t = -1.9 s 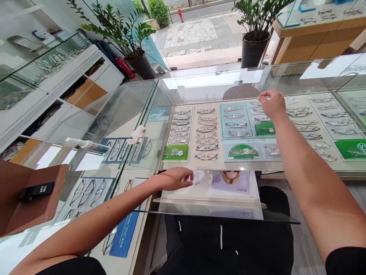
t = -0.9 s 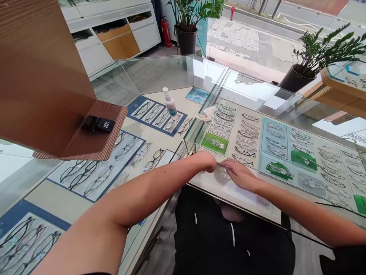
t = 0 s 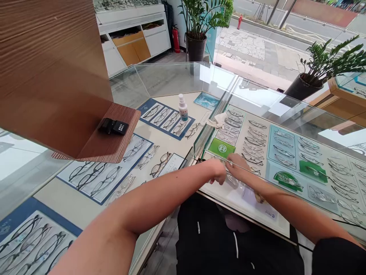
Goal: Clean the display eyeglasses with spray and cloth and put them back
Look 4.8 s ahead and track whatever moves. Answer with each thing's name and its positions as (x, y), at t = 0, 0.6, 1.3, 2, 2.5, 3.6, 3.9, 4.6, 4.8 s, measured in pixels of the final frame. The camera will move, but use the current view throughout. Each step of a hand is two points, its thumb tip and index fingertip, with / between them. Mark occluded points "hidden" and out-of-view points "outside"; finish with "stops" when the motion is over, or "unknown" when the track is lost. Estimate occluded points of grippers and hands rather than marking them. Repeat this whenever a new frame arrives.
bunch of thin metal eyeglasses: (229, 132) (229, 132) (229, 132) (230, 134) (229, 131) (258, 174) (263, 142) (259, 142) (260, 142)
left hand: (223, 187)/(219, 184) (221, 186)/(213, 186) (221, 190)/(213, 190) unknown
right hand: (228, 162)/(227, 164) (269, 173)/(269, 178) (253, 189)/(250, 193) (227, 139)/(227, 137) (229, 135)/(227, 135) (273, 184)/(276, 185) (273, 142)/(276, 144) (269, 143)/(269, 144) (265, 166)/(263, 165)

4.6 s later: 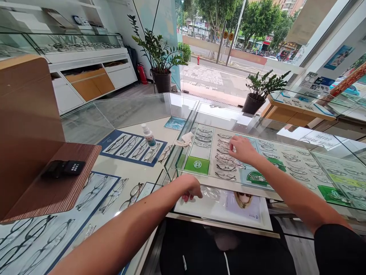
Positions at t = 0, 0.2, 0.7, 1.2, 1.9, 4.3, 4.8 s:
bunch of dark wire eyeglasses: (203, 141) (203, 141) (203, 141) (203, 141) (202, 142) (231, 136) (229, 136)
left hand: (202, 199)/(192, 203) (202, 201)/(192, 202) (202, 203)/(193, 205) (205, 205)/(196, 207) (206, 206)/(198, 206) unknown
right hand: (232, 150)/(232, 151) (229, 170)/(227, 170) (207, 178)/(202, 178) (204, 146)/(204, 143) (204, 144)/(205, 145) (236, 138)/(237, 139) (234, 137)/(235, 138)

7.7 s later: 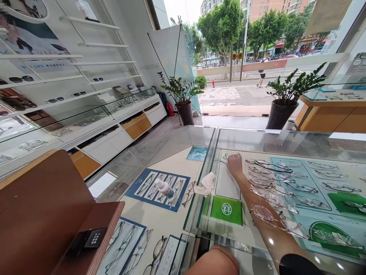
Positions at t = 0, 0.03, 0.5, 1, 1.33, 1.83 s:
bunch of dark-framed eyeglasses: (228, 159) (227, 158) (226, 175) outside outside (278, 155)
right hand: (229, 161)/(227, 161) (229, 161)/(227, 161) (228, 177)/(226, 176) (270, 271)/(265, 266) outside (275, 152)/(278, 147)

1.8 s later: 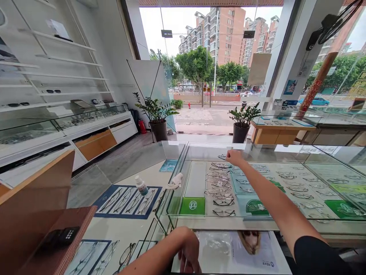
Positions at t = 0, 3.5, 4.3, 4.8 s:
right hand: (224, 157)/(226, 154) (248, 162)/(248, 163) stops

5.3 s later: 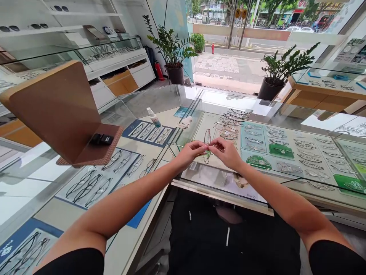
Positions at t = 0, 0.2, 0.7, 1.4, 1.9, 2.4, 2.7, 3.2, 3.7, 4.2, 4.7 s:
small white spray bottle: (154, 118) (154, 118) (154, 118) (154, 118) (154, 118) (154, 118) (154, 118) (154, 118) (154, 119) (176, 137) (197, 147)
thin round metal eyeglasses: (208, 146) (210, 149) (208, 146) (208, 149) (199, 140) (211, 151) (213, 152) (223, 145) (221, 148) (222, 148) (215, 165)
left hand: (209, 147)/(205, 150) (211, 151)/(207, 154) (209, 148)/(206, 150) (209, 149)/(206, 152) (201, 140)/(197, 143) (212, 153)/(208, 157) (212, 155)/(212, 156) (166, 119)/(150, 105) (163, 122)/(159, 119) (164, 113)/(180, 144) (204, 143)/(200, 153)
right hand: (210, 148)/(210, 148) (211, 151)/(213, 154) (221, 146)/(222, 150) (218, 153)/(213, 150) (213, 159)/(219, 164) (209, 160)/(206, 153) (208, 161)/(206, 157) (221, 150)/(216, 151) (219, 151)/(214, 152) (220, 151)/(216, 156) (212, 159)/(206, 164)

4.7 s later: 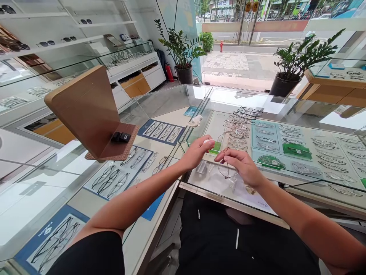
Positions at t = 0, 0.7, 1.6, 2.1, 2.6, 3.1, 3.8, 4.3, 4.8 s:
small white spray bottle: (208, 144) (212, 150) (157, 120) stops
cream cleaning cloth: (196, 120) (196, 120) (196, 120) (198, 121) (211, 138) (229, 159) (230, 154) (235, 152) (239, 153)
thin round metal eyeglasses: (226, 162) (231, 148) (262, 142) (257, 143) (254, 145) (249, 160) (242, 170) (239, 170) (235, 171)
left hand: (215, 140)/(211, 150) (219, 146)/(212, 153) (166, 118)/(150, 116) (202, 124)/(198, 118) (212, 140)/(212, 133) (231, 152)/(231, 157) (229, 147)/(226, 154) (228, 155)/(228, 143) (235, 159)/(231, 160)
right hand: (223, 157)/(217, 162) (232, 146)/(226, 150) (260, 144)/(253, 145) (255, 145)/(248, 148) (250, 148)/(245, 150) (249, 159)/(243, 164) (240, 169)/(237, 177) (239, 166)/(236, 174) (235, 168)/(230, 175)

